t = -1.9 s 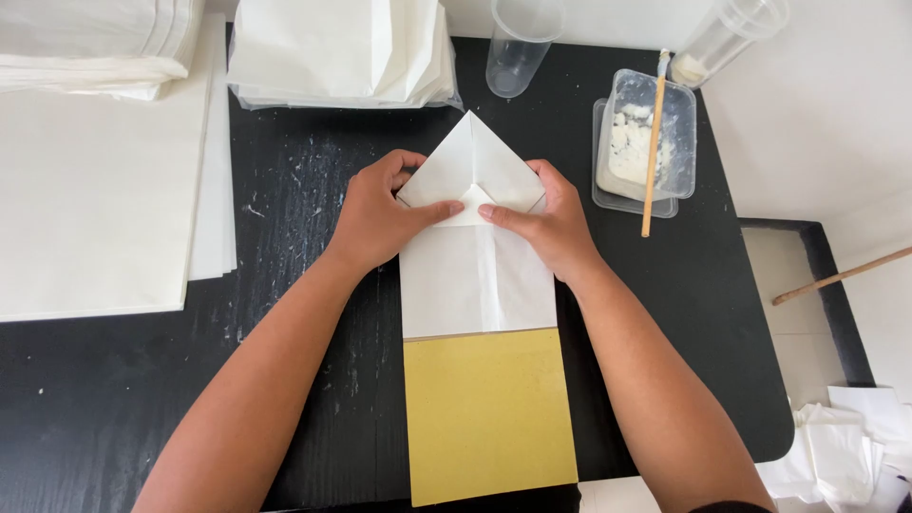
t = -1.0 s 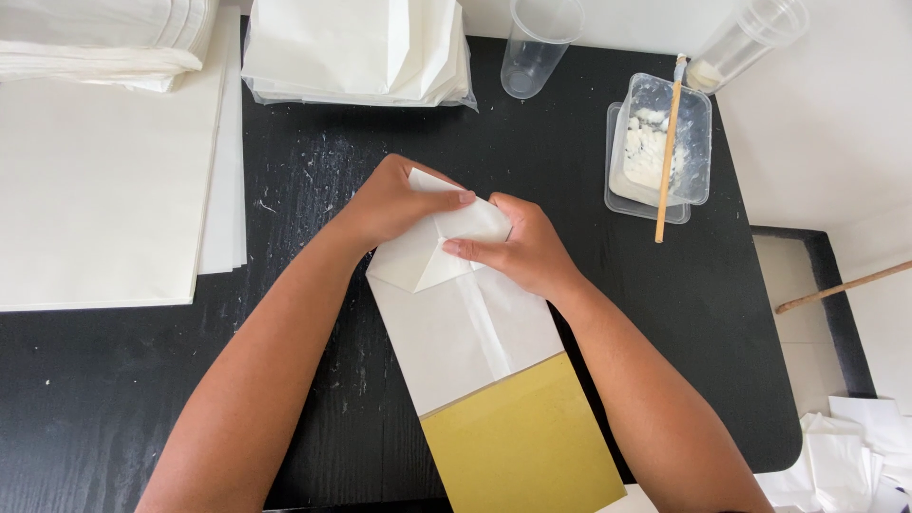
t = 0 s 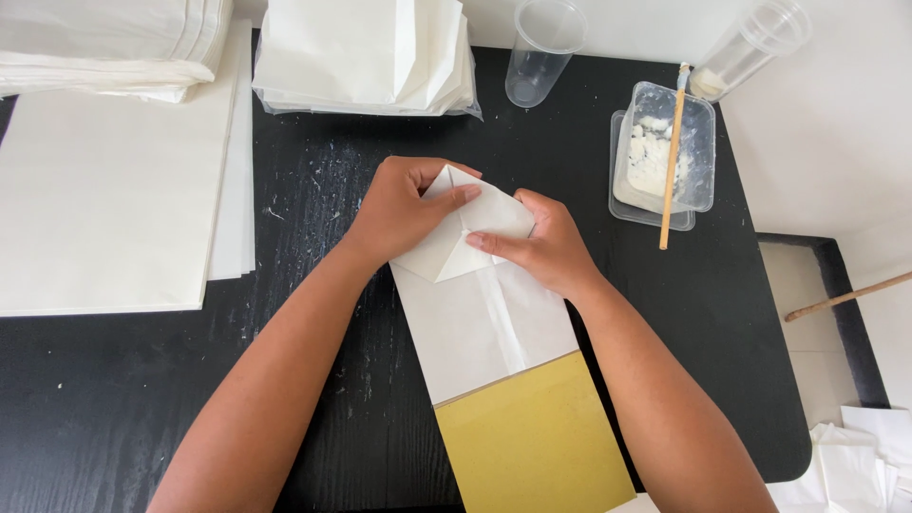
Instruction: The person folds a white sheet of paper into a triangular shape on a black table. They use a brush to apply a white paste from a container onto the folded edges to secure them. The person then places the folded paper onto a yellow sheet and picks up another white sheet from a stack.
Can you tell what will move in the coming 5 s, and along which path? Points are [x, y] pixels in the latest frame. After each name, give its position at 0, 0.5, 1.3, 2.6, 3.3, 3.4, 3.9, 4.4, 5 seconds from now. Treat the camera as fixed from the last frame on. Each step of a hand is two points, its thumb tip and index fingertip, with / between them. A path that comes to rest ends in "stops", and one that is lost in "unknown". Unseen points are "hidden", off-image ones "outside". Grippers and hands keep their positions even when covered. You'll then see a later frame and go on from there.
folded white paper bag: [482, 289] [483, 290] [491, 274] [466, 300] [506, 252] [504, 252] [487, 247] [483, 252] [490, 254]
yellow cardboard sheet: [532, 442] [529, 441] [516, 434] [520, 449] [505, 410] [505, 409] [491, 377] [488, 402] [493, 399]
left hand: [473, 190]/[476, 177] [473, 207]/[487, 185] [483, 215]/[475, 200] [475, 208]/[477, 210] [491, 225]/[507, 194] [491, 233]/[503, 199] [472, 232]/[483, 193] [472, 233]/[481, 198] [470, 231]/[476, 202]
right hand: [471, 240]/[502, 236] [479, 236]/[508, 234] [496, 212]/[519, 217] [458, 234]/[492, 239] [518, 183]/[543, 200] [519, 187]/[541, 200] [249, 356]/[259, 306] [568, 85]/[488, 186] [675, 165]/[664, 145]

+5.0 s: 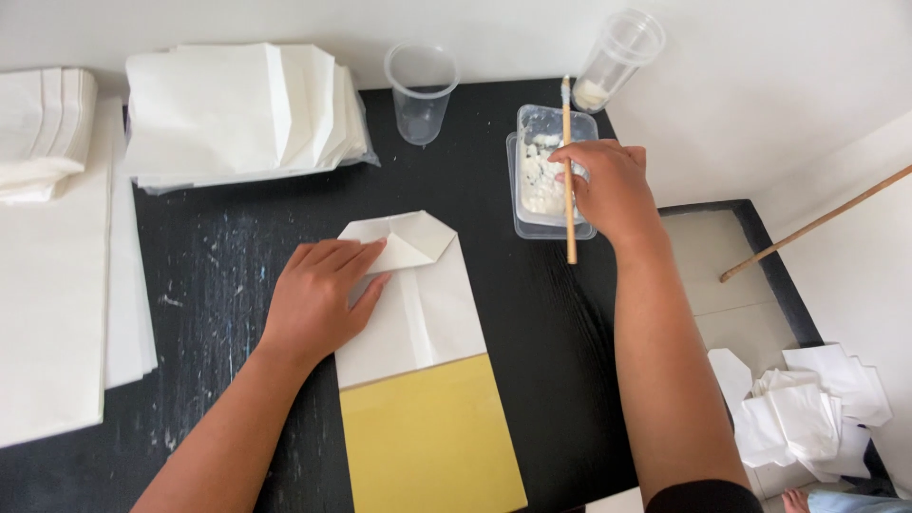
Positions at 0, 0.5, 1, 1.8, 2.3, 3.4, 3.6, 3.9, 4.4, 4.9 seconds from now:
yellow cardboard sheet: [429, 442] [430, 433] [431, 440] [429, 418] [430, 418] [429, 422] [429, 423] stops
long wooden brush: [569, 170] [671, 101] [681, 118] [660, 124] [654, 112] [670, 115] [666, 117] [659, 115] [668, 116] [679, 115]
left hand: [381, 278]/[383, 248] [379, 278]/[381, 230] [402, 302]/[403, 273] stops
right hand: [568, 179]/[554, 162] [624, 115]/[601, 131] [609, 122]/[620, 120] [584, 151]/[588, 122] [580, 160]/[582, 138] [592, 148]/[600, 129] [591, 148]/[599, 129] [591, 150]/[598, 129] [597, 143]/[606, 127] [606, 137]/[610, 131]

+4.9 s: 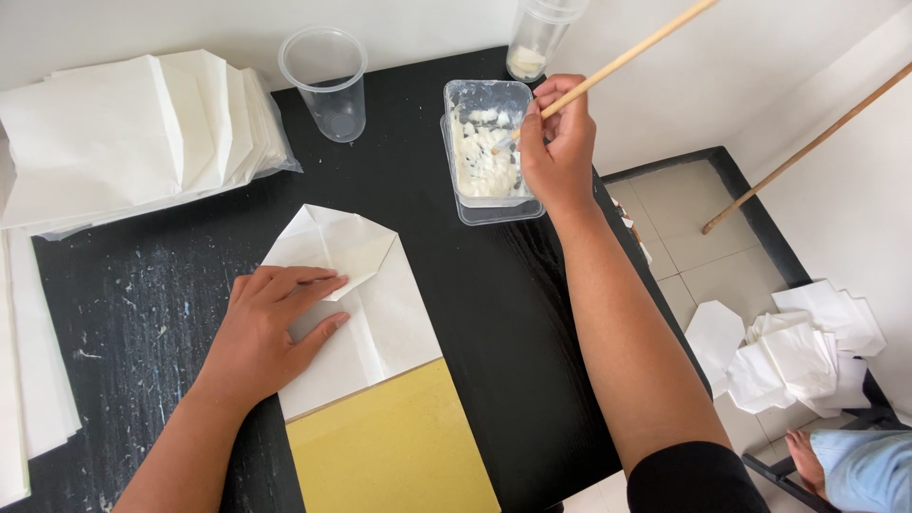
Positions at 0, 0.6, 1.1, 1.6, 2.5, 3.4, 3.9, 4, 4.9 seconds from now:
folded white paper bag: [352, 311] [352, 310] [352, 311] [339, 302] [343, 301] [341, 295] stops
long wooden brush: [607, 70] [624, 65] [631, 69] [473, 128] [438, 172] [427, 209] [432, 215] [439, 206] [445, 196]
left hand: [339, 319]/[344, 281] [339, 319]/[344, 281] [344, 321]/[349, 282] [290, 263]/[304, 269] [346, 316]/[324, 248] [355, 320]/[322, 239] [357, 323]/[322, 239] stops
right hand: [534, 105]/[537, 97] [542, 97]/[549, 87] [545, 85]/[558, 78] [411, 151]/[420, 128] [371, 216]/[385, 189] [345, 261]/[351, 243] [347, 264]/[353, 250] [359, 264]/[366, 250] [368, 266]/[368, 246]

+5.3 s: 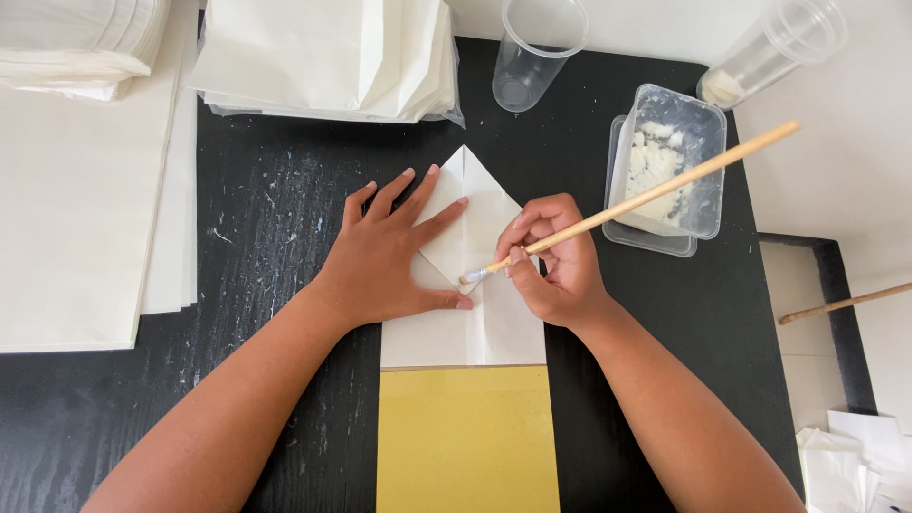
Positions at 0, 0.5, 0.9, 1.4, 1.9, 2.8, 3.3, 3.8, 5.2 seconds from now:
long wooden brush: [630, 204] [625, 206] [626, 207] [622, 215] [646, 178] [630, 166] [632, 174] [653, 176] [671, 161]
left hand: [475, 306]/[463, 207] [475, 307]/[463, 206] [475, 308]/[463, 206] [476, 308]/[464, 206] [476, 309]/[464, 207] [471, 318]/[466, 251] stops
right hand: [508, 250]/[520, 229] [509, 249]/[522, 229] [513, 250]/[524, 230] [505, 246]/[515, 225] [542, 212]/[559, 192] [529, 219]/[541, 203] [528, 231]/[540, 207] [535, 229]/[550, 207] [557, 205]/[569, 188]

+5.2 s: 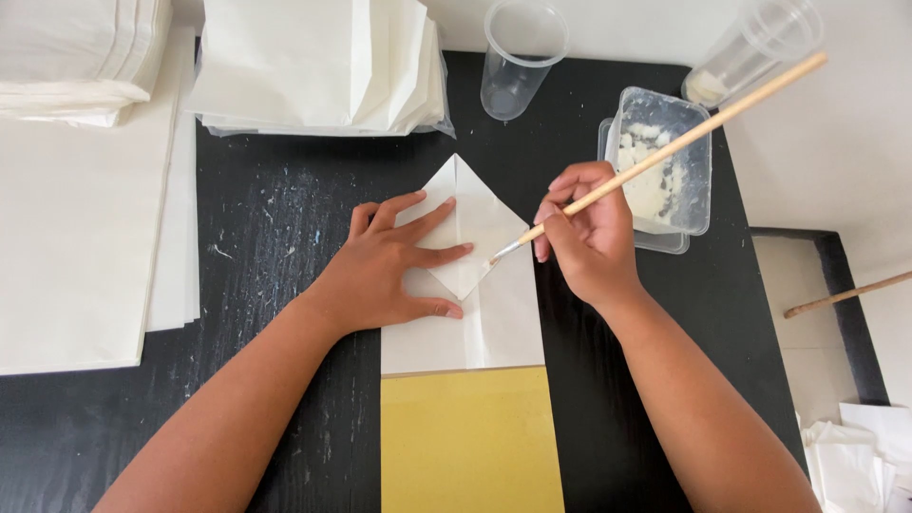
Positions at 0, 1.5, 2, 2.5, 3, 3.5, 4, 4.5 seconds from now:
yellow cardboard sheet: [469, 442] [469, 445] [470, 445] [469, 446] [467, 445] [467, 440] [474, 425] [473, 423]
long wooden brush: [654, 160] [587, 167] [608, 185] [626, 186] [612, 198] [749, 188] [683, 167] [650, 178]
left hand: [467, 324]/[464, 255] [467, 323]/[462, 255] [468, 324]/[463, 256] [467, 324]/[462, 254] [467, 324]/[460, 256] [462, 322]/[464, 254] [451, 313]/[470, 254] [448, 311]/[468, 250]
right hand: [547, 207]/[558, 191] [507, 222]/[513, 211] [512, 243]/[516, 220] [519, 241]/[521, 223] [508, 252]/[511, 229] [634, 151]/[630, 149] [689, 137]/[678, 111] [690, 191]/[638, 138]

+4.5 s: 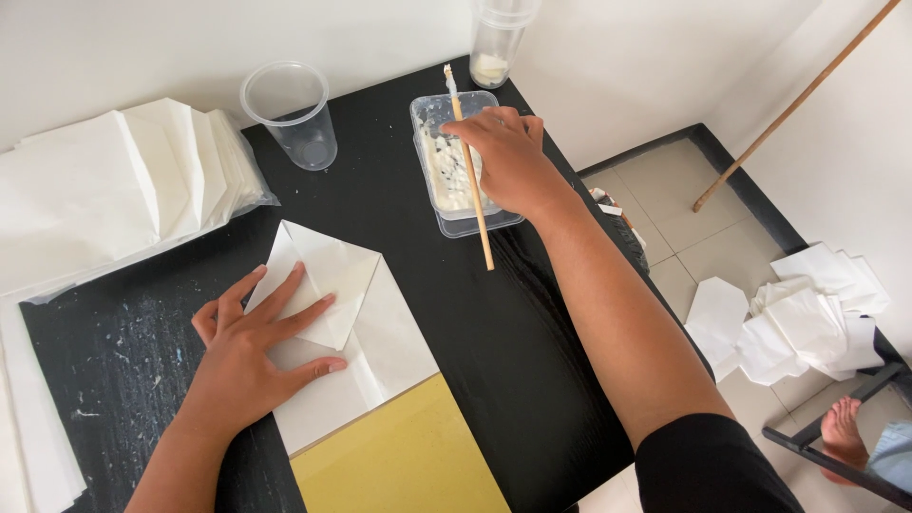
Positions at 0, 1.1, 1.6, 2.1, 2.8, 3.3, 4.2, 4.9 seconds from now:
folded white paper bag: [346, 332] [331, 329] stops
yellow cardboard sheet: [399, 457] [396, 482] [399, 488] stops
left hand: [337, 365]/[331, 303] [309, 318]/[309, 297] [307, 307]/[303, 283] [299, 344]/[300, 322] [292, 339]/[289, 331] [290, 340]/[288, 332] [314, 341]/[305, 309] [288, 315]/[283, 292]
right hand: [509, 162]/[443, 137] [345, 303]/[324, 282] [346, 305]/[320, 284] [355, 306]/[353, 300] [354, 302]/[326, 290] [343, 303]/[323, 285] [343, 310]/[346, 304] [347, 305]/[348, 298]

